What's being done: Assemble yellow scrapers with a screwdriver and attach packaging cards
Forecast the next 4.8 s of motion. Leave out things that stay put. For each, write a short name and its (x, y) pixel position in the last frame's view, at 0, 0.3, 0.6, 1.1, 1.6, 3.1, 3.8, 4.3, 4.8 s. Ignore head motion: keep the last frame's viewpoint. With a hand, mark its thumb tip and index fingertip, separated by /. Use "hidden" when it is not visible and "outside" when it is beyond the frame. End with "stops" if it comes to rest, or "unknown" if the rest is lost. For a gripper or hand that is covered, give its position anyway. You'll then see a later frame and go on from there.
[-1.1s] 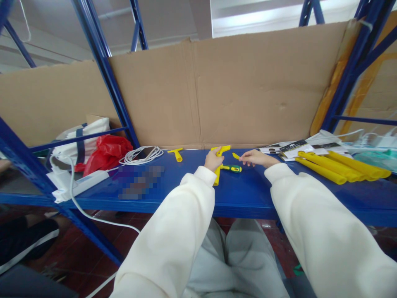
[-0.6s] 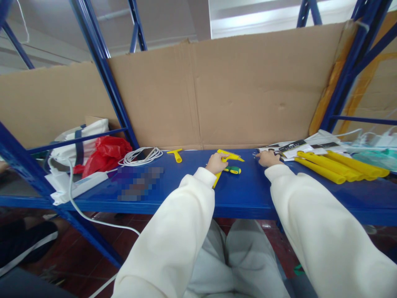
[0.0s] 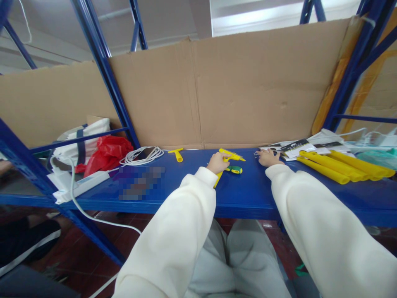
left hand: (227, 164)/(231, 155) (227, 164)/(231, 156) (227, 164)/(232, 157) (227, 164)/(232, 156) (228, 164)/(236, 157) (228, 164)/(234, 153) (223, 159)/(222, 151) (227, 159)/(227, 153) (230, 159)/(229, 153)
right hand: (259, 157)/(253, 152) (259, 157)/(252, 154) (257, 155)/(254, 157) (245, 152)/(243, 153) (236, 156)/(236, 157) (234, 152)/(234, 149) (234, 161)/(234, 161) (256, 158)/(253, 157) (253, 159)/(250, 160)

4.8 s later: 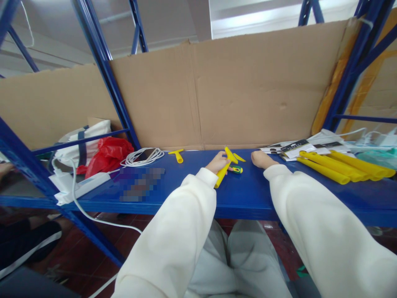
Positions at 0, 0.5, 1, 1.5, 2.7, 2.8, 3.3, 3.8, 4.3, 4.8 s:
green and yellow screwdriver: (234, 170) (234, 170) (234, 170) (234, 170) (234, 170) (234, 170) (236, 162) (237, 149) (243, 142) (242, 142)
left hand: (230, 160)/(229, 154) (231, 161)/(231, 155) (235, 162)/(234, 156) (236, 162)/(235, 157) (231, 159)/(229, 152) (229, 159)/(226, 152) (225, 159)/(221, 153) (227, 159)/(223, 154) (229, 160)/(225, 155) (228, 161)/(228, 155)
right hand: (254, 160)/(250, 161) (240, 153)/(242, 151) (233, 155)/(236, 151) (233, 155)/(237, 151) (233, 154)/(236, 152) (232, 159)/(237, 159) (235, 167)/(235, 164) (237, 144)/(240, 145) (250, 132)/(250, 135) (248, 133)/(248, 135)

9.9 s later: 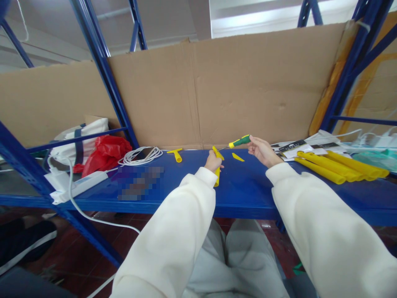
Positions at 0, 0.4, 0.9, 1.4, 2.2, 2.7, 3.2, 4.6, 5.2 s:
green and yellow screwdriver: (236, 142) (238, 145) (236, 143) (238, 145) (237, 143) (237, 144) (237, 144) (241, 152) (241, 159)
right hand: (246, 134)/(249, 139) (247, 133)/(249, 139) (246, 134)/(250, 139) (246, 135)/(250, 140) (245, 134)/(249, 141) (245, 134)/(249, 142) (242, 136)/(247, 142) (247, 138)/(251, 143) (246, 151)/(246, 156)

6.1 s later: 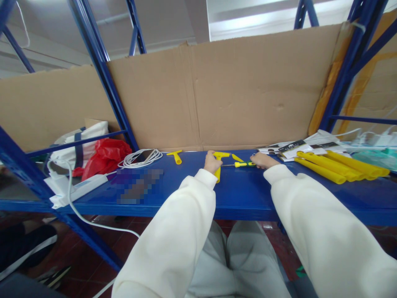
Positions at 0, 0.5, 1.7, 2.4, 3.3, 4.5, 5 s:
black and white packaging card: (271, 151) (271, 151) (271, 151) (269, 150) (269, 150) (226, 145) (225, 145)
left hand: (220, 163)/(215, 152) (222, 163)/(214, 154) (221, 165)/(223, 159) (221, 164)/(223, 160) (221, 165)/(224, 161) (219, 147)/(221, 148) (215, 154)/(217, 151)
right hand: (250, 158)/(251, 165) (247, 157)/(251, 165) (258, 154)/(262, 152) (257, 151)/(257, 149) (254, 152)/(254, 152) (224, 157)/(217, 149) (232, 153)/(227, 150)

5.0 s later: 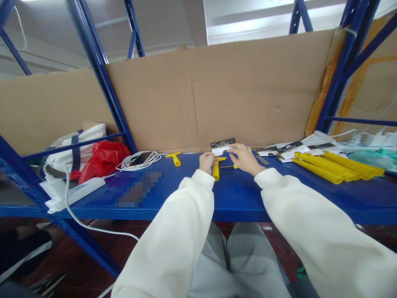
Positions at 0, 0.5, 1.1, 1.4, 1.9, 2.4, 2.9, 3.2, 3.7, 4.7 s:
yellow T-shaped scraper: (216, 167) (216, 167) (216, 167) (216, 167) (216, 167) (216, 167) (217, 168) (214, 165) (197, 157) (217, 157)
left hand: (214, 156)/(215, 153) (213, 155)/(212, 151) (211, 152)/(213, 151) (215, 155)/(215, 154) (214, 155)/(214, 154) (214, 154)/(216, 155) (221, 167)/(214, 161) (218, 163)/(218, 162) (198, 151)/(197, 151) (214, 147)/(217, 148)
right hand: (230, 154)/(225, 152) (235, 153)/(232, 150) (233, 151)/(231, 145) (233, 150)/(232, 145) (231, 151)/(232, 155) (231, 153)/(233, 155) (232, 150)/(236, 153) (232, 149)/(237, 153) (233, 145)/(239, 151) (229, 154)/(231, 158)

